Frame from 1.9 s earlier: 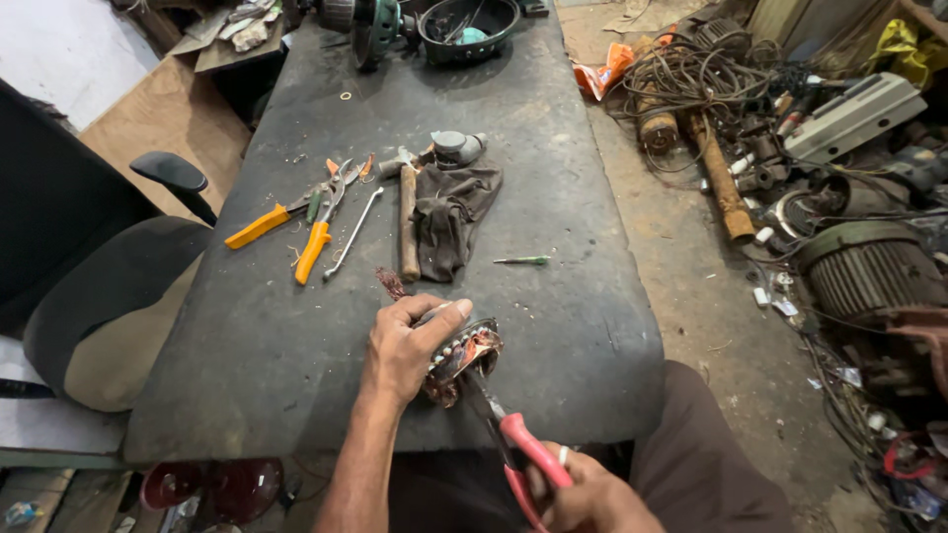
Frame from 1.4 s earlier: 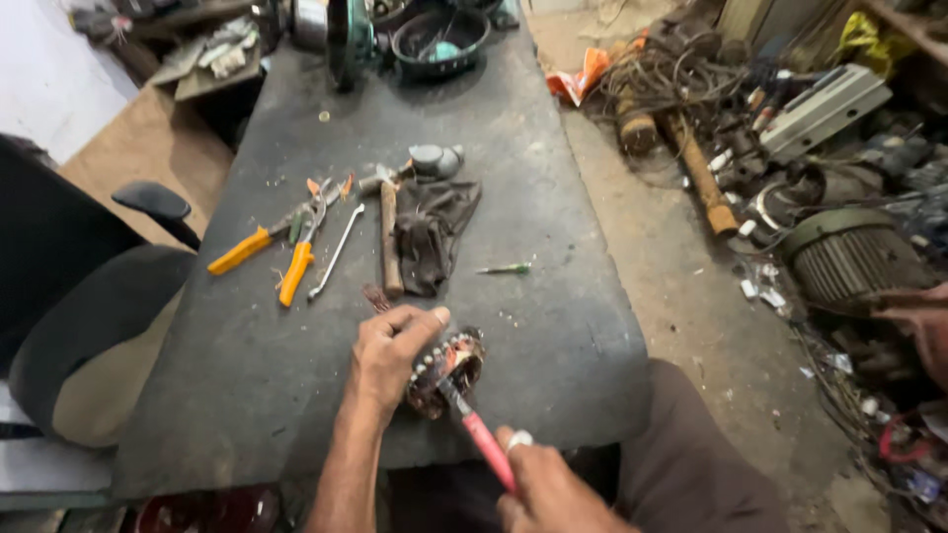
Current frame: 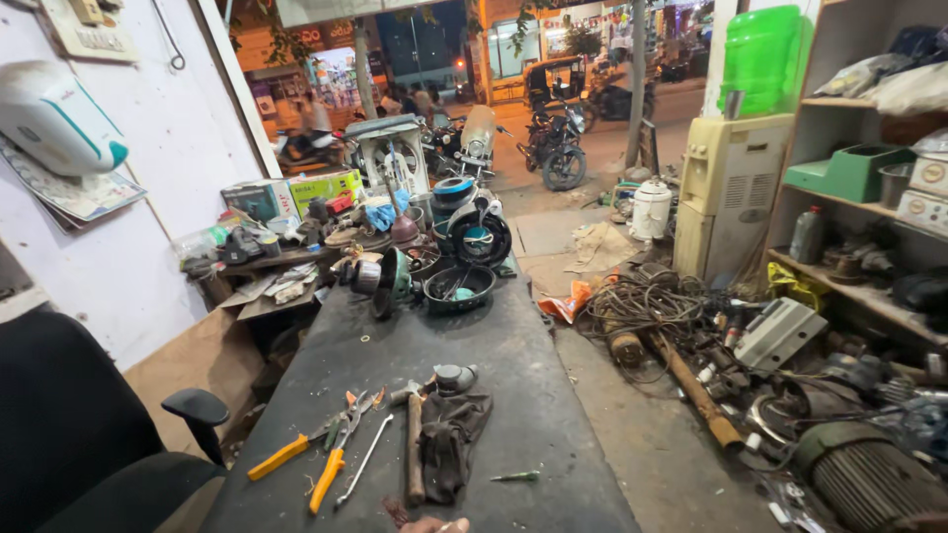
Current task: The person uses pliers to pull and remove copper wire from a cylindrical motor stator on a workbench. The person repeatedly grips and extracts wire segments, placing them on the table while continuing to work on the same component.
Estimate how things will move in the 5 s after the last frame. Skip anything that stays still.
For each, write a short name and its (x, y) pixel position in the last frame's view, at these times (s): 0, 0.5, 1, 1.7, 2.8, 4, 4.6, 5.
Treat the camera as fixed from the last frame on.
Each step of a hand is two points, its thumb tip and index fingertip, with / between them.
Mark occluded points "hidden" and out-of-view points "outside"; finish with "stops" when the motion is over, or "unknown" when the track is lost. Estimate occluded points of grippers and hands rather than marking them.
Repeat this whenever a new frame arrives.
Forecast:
red-handled pliers: hidden outside outside outside outside outside outside (555, 526)
left hand: (468, 493)/(464, 506) (482, 523)/outside (479, 511)/outside (486, 499)/(472, 517) (465, 515)/outside (463, 517)/outside (459, 516)/outside (458, 502)/(461, 531)

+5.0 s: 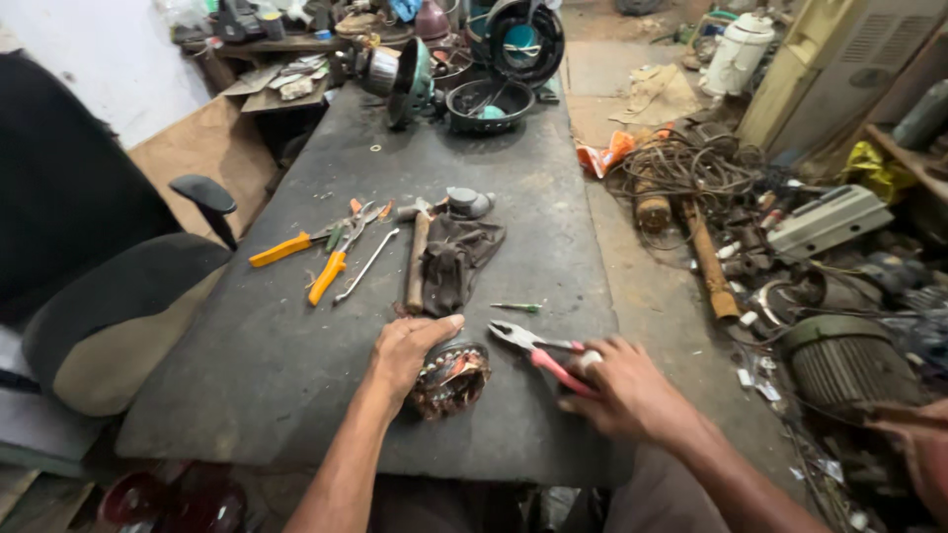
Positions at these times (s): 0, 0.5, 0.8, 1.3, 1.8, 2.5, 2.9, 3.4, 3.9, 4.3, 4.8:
small green screwdriver: (518, 306) (526, 294) (510, 419) (491, 414) (489, 405) (482, 420) (480, 412) (480, 406) (477, 406) (464, 406) hidden
left hand: (454, 318)/(453, 343) (453, 320)/(456, 343) (455, 327)/(455, 348) (456, 333)/(452, 346) (461, 336)/(455, 345) (436, 335)/(441, 342) (452, 334)/(450, 345) (458, 334)/(451, 345) (449, 330)/(447, 339) (437, 326)/(445, 334) (447, 324)/(450, 341)
right hand: (572, 403)/(577, 376) (536, 302)/(538, 294) (520, 434)/(517, 414) (489, 421)/(498, 420) (495, 413)/(497, 419) (489, 429)/(491, 427) (486, 418)/(494, 426) (486, 416)/(491, 428) (487, 414)/(490, 414) (475, 411)/(480, 432) (467, 394)/(464, 410)

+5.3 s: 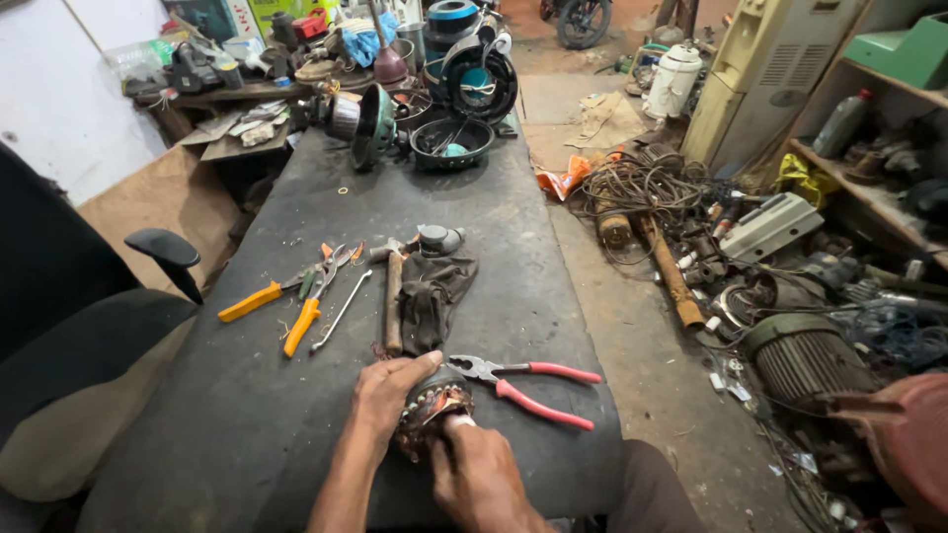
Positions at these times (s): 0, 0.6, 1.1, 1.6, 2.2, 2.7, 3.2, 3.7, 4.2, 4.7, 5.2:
red-handled pliers: (518, 382) (518, 382) (523, 398) (527, 414) (510, 510) (506, 492) (512, 471) (488, 487) (488, 492) (507, 482) (463, 460)
left hand: (431, 354)/(438, 379) (432, 332)/(429, 354) (434, 333)/(432, 351) (417, 355)/(423, 374) (421, 364)/(432, 378) (434, 371)/(434, 381) (438, 376)/(432, 382) (431, 368)/(432, 380) (426, 362)/(430, 375) stops
right hand: (438, 445)/(442, 441) (490, 354)/(487, 341) (474, 337)/(473, 289) (543, 444)/(547, 418) outside/(520, 518) (573, 490)/(514, 494) (572, 445)/(495, 459) outside/(502, 527) outside/(490, 504) (541, 490)/(508, 494) (472, 528)/(469, 499)

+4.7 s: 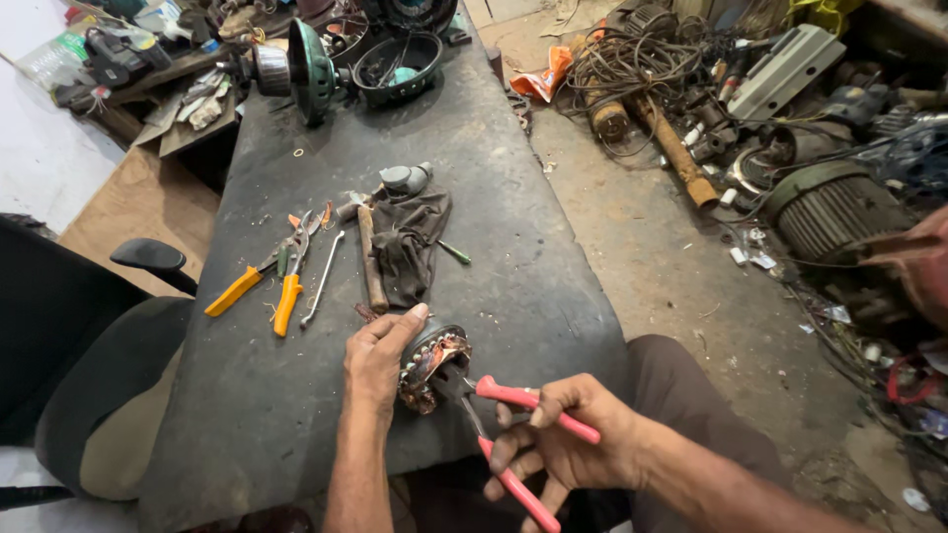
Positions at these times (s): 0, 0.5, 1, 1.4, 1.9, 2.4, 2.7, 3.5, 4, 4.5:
red-handled pliers: (492, 420) (453, 408) (480, 425) (466, 411) (444, 417) (464, 418) (462, 415) (461, 412) (453, 410) (462, 418)
left hand: (419, 312)/(426, 326) (414, 306)/(424, 322) (405, 309)/(418, 319) (406, 314)/(418, 326) (398, 308)/(413, 318) (403, 318)/(412, 327) (401, 318)/(408, 327) (382, 318)/(394, 324) (395, 326)/(404, 336) (387, 319)/(396, 323)
right hand: (542, 413)/(511, 423) (485, 459)/(478, 433) (524, 441)/(488, 431) (485, 424)/(460, 412) (474, 490)/(457, 420) (496, 429)/(480, 423) (476, 448)/(474, 429) (508, 410)/(483, 419) (478, 464)/(478, 432) (492, 449)/(479, 445)

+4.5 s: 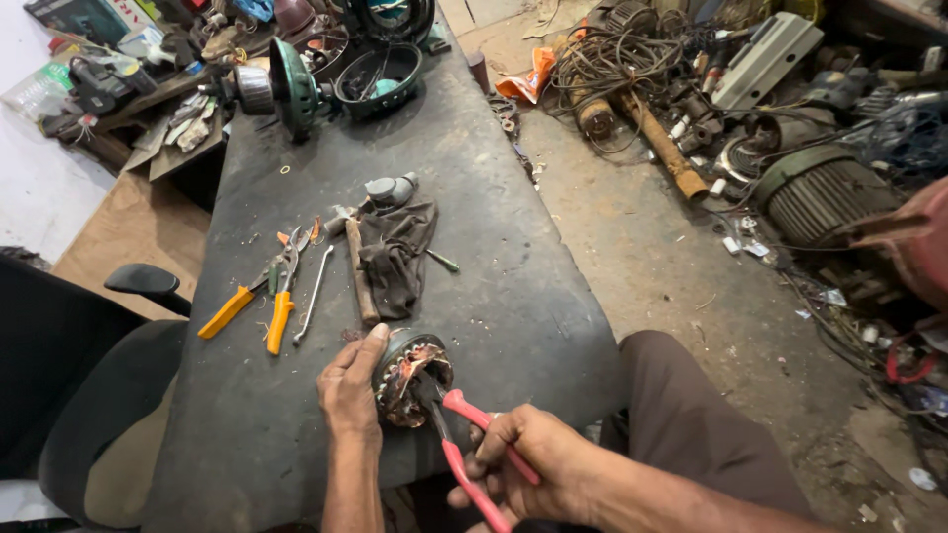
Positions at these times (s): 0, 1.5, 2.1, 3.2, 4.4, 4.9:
cylindrical motor stator with copper windings: (413, 378) (405, 369) (417, 376) (425, 371) (433, 363) (407, 385)
red-handled pliers: (456, 428) (457, 428) (478, 419) (503, 293) stops
left hand: (379, 332)/(388, 335) (373, 320)/(381, 331) (383, 328)/(397, 338) (370, 326)/(379, 333) (422, 320)/(406, 320) (370, 364)/(381, 344)
right hand: (489, 457)/(476, 452) (509, 491)/(493, 452) (525, 478)/(500, 425) (429, 418)/(417, 326) (437, 434)/(444, 300) (484, 418)/(477, 403)

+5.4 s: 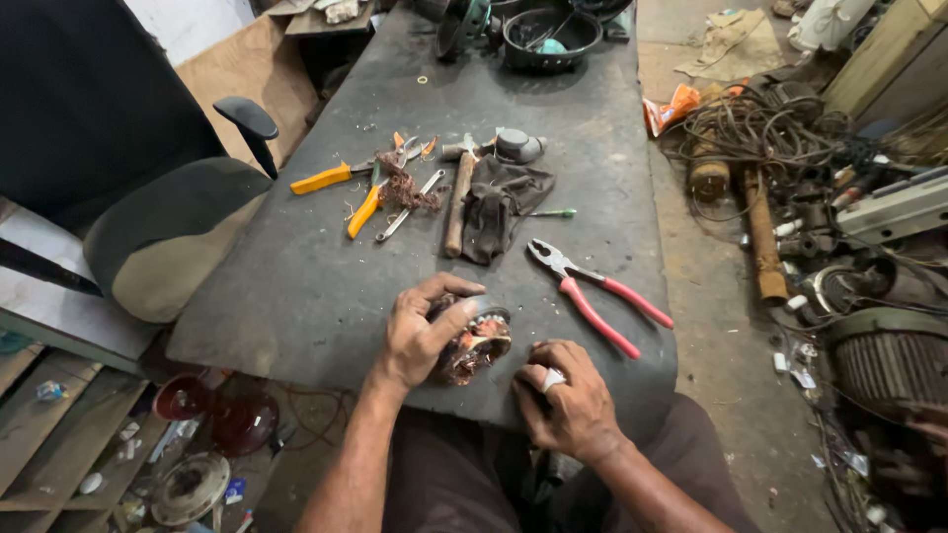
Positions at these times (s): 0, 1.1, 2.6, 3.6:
cylindrical motor stator with copper windings: (471, 338) (494, 327) (491, 326) (509, 323)
left hand: (468, 307)/(478, 295) (499, 277)/(493, 275) (508, 277)/(504, 278) (519, 280)/(493, 258)
right hand: (520, 389)/(521, 372) (495, 367)/(483, 343) (575, 307)/(584, 294) (559, 309)/(541, 276)

